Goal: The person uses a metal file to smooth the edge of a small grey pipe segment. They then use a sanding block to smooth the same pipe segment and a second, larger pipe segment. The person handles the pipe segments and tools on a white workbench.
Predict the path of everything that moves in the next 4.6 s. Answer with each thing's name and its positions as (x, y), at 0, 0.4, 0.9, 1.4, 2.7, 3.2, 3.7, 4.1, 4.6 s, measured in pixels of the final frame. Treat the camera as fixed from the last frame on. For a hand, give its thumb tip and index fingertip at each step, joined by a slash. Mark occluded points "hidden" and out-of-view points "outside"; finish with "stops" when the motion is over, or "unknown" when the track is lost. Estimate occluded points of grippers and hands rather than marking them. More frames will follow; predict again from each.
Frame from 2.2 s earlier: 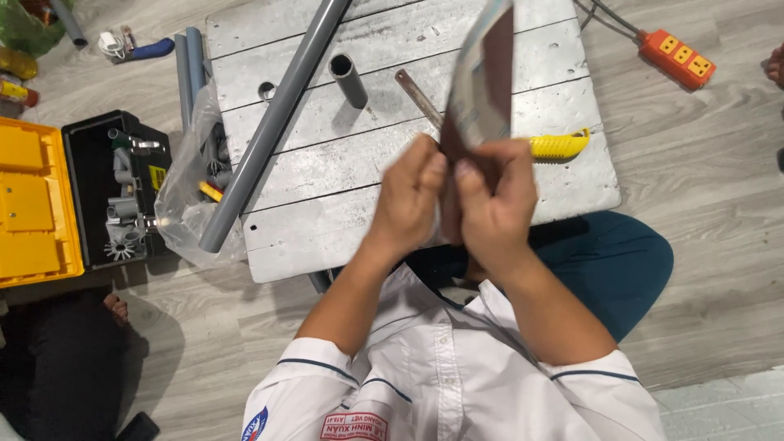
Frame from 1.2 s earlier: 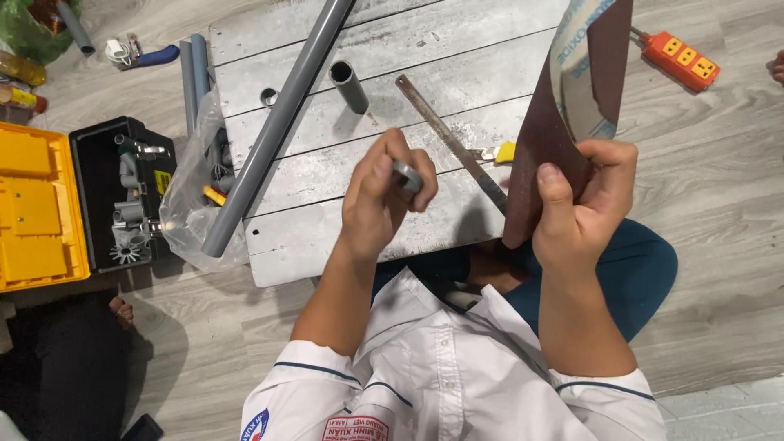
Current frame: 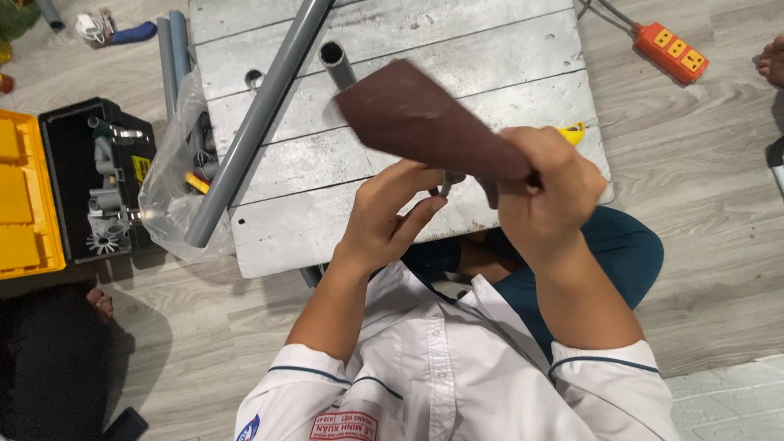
brown sandpaper sheet: (431, 125) (449, 111) (418, 237) (404, 163) (427, 127) (544, 81) (511, 111) (502, 113) (465, 141)
small grey pipe ring: (441, 186) (439, 179) (442, 186) hidden hidden (387, 197) (403, 182) (429, 192) (445, 210)
left hand: (440, 193)/(450, 174) (440, 200)/(447, 184) (444, 207)/(451, 197) (435, 205)/(433, 194) (442, 182)/(444, 178) (366, 186)/(384, 212) (387, 185)/(396, 207) (429, 207)/(459, 200) (436, 214)/(450, 218)
right hand: (511, 145)/(487, 137) (510, 140)/(498, 138) (456, 234)/(453, 234) (441, 189)/(448, 178) (455, 133)/(454, 164) (529, 118)/(537, 84) (535, 146)/(546, 129) (503, 148)/(500, 135) (476, 167)/(464, 160)

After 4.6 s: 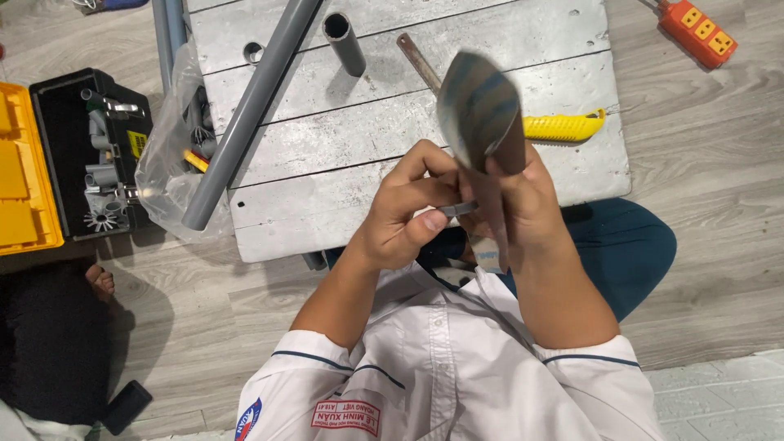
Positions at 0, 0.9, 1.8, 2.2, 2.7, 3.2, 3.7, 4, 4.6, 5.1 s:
brown sandpaper sheet: (483, 135) (520, 109) (466, 100) (460, 102) (455, 91) stops
small grey pipe ring: (457, 209) (442, 181) (447, 181) (441, 166) (444, 198) (452, 169) (437, 156) (433, 160) (334, 132) (334, 132)
left hand: (447, 215)/(461, 217) (441, 202)/(444, 207) (452, 208)/(435, 174) (451, 195)/(429, 164) (449, 186)/(440, 181) (449, 173)/(442, 161) (439, 166)/(438, 161) (443, 174)/(431, 141) (327, 155)/(313, 113) (314, 146)/(300, 111)
right hand: (493, 163)/(479, 153) (491, 134)/(526, 141) (477, 115)/(495, 69) (468, 120)/(474, 99) (442, 209)/(451, 185) (466, 164)/(472, 153) (450, 162)/(453, 151) (448, 156)/(449, 150) (468, 167)/(482, 129) (472, 151)/(485, 126)

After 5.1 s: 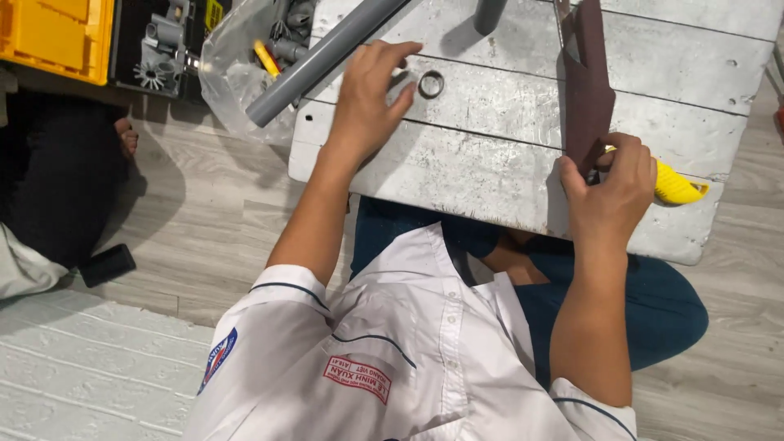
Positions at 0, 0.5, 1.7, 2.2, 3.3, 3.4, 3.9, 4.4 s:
brown sandpaper sheet: (588, 86) (588, 86) (588, 86) (588, 86) (588, 58) (587, 53) (566, 92) (512, 105)
short grey pipe segment: (489, 13) (489, 13) outside (626, 74) (493, 130) (491, 135) (499, 131) hidden
long grey pipe: (353, 31) (360, 5) (373, 20) (398, 21) (411, 38) stops
left hand: (410, 86)/(418, 41) outside (403, 11)/outside (422, 25)/outside (496, 154)/(504, 111) (498, 155)/(504, 110) (520, 146)/(522, 119) (511, 152)/(515, 133)
right hand: (566, 162)/(599, 143) (561, 170)/(586, 149) (489, 4)/outside (595, 101)/(654, 59) (568, 108)/(617, 62) (580, 95)/(610, 63) (564, 146)/(590, 94) (526, 138)/(531, 103)

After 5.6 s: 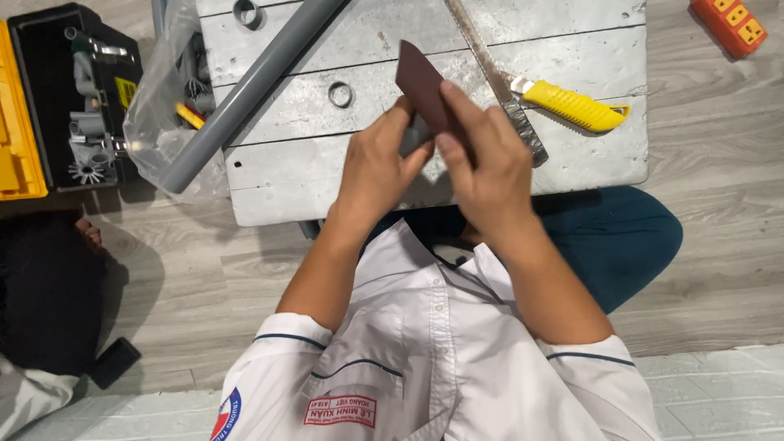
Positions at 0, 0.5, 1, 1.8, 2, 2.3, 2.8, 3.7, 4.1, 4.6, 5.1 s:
brown sandpaper sheet: (431, 98) (486, 73) (459, 139) (446, 126) (438, 146) (432, 133) (459, 200) (440, 150) (529, 69) (462, 135) (465, 94)
short grey pipe segment: hidden (435, 156) (406, 128) (361, 122) (352, 136) (346, 132) (342, 138) (347, 122) (371, 128) (392, 131) (413, 135)
left hand: (426, 150)/(421, 97) (451, 165)/(445, 125) (447, 140)/(425, 108) (403, 134)/(384, 97) (383, 131)/(370, 117) (387, 133)/(364, 135) (373, 134)/(354, 109) (408, 131)/(370, 113) (392, 141)/(363, 99) (406, 156)/(429, 125) (418, 137)/(411, 117)
right hand: (449, 126)/(454, 79) (479, 104)/(501, 69) (475, 118)/(481, 146) (486, 116)/(484, 124) (470, 121)/(470, 128) (468, 118)/(471, 123) (468, 159)/(456, 152) (485, 141)/(478, 122) (504, 97)/(498, 84) (403, 178)/(396, 164) (443, 125)/(448, 90)

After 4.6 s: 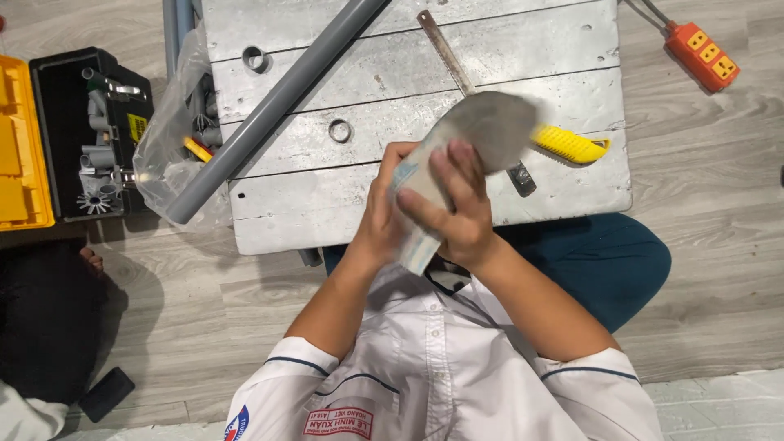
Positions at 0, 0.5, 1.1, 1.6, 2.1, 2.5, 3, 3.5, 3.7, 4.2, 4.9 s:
brown sandpaper sheet: (459, 159) (461, 125) (463, 118) (460, 115) (465, 112) (473, 110) (473, 108) (499, 136) (493, 122) (483, 104) (454, 143)
short grey pipe segment: (397, 157) (416, 160) (424, 156) (417, 143) (420, 137) (429, 142) (435, 175) (428, 174) (425, 174) (418, 174) (414, 172)
left hand: (409, 179)/(430, 152) (421, 163)/(414, 144) (447, 166)/(434, 137) (440, 155)/(430, 129) (436, 150)/(426, 120) (443, 150)/(432, 119) (451, 167)/(443, 142) (423, 162)/(435, 154) (423, 164)/(432, 156) (403, 146)/(413, 146) (407, 161)/(412, 144)
right hand: (406, 200)/(400, 187) (443, 152)/(447, 121) (454, 154)/(454, 124) (456, 154)/(442, 122) (457, 149)/(449, 123) (466, 157)/(454, 127) (464, 153)/(443, 161) (449, 187)/(434, 156) (433, 187)/(426, 163) (457, 173)/(459, 139) (429, 196)/(407, 159)

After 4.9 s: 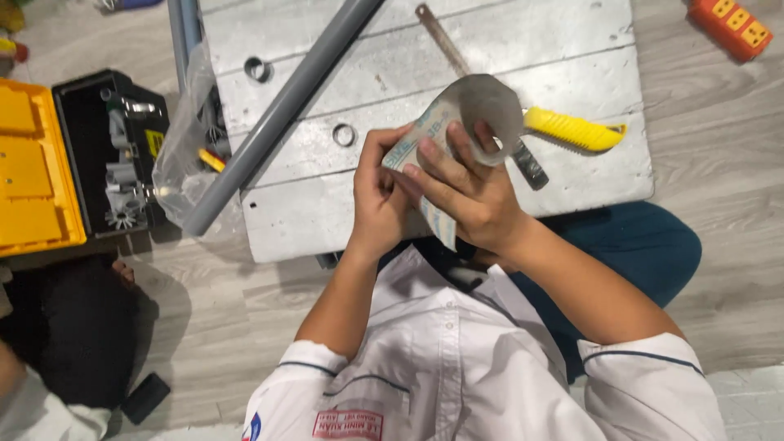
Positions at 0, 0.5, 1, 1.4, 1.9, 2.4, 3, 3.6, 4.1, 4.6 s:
brown sandpaper sheet: (456, 135) (499, 119) (491, 94) (474, 78) (467, 75) (440, 98) (440, 80) (444, 49) (465, 83) (510, 79)
short grey pipe segment: (417, 168) (412, 167) (411, 170) (415, 160) (420, 165) (404, 168) (387, 172) (422, 149) (405, 162) (400, 156)
left hand: (408, 157)/(413, 139) (443, 161)/(423, 122) (420, 178)/(419, 147) (418, 170)/(425, 146) (442, 176)/(428, 137) (428, 178)/(410, 184) (423, 153)/(400, 151) (414, 151)/(415, 136) (426, 177)/(411, 140) (403, 175)/(410, 142)
right hand: (433, 191)/(409, 154) (444, 170)/(438, 132) (413, 167)/(406, 138) (431, 156)/(415, 135) (437, 173)/(421, 125) (411, 186)/(398, 157) (414, 167)/(391, 130) (476, 148)/(468, 121) (489, 122)/(468, 110) (525, 24)/(553, 11)

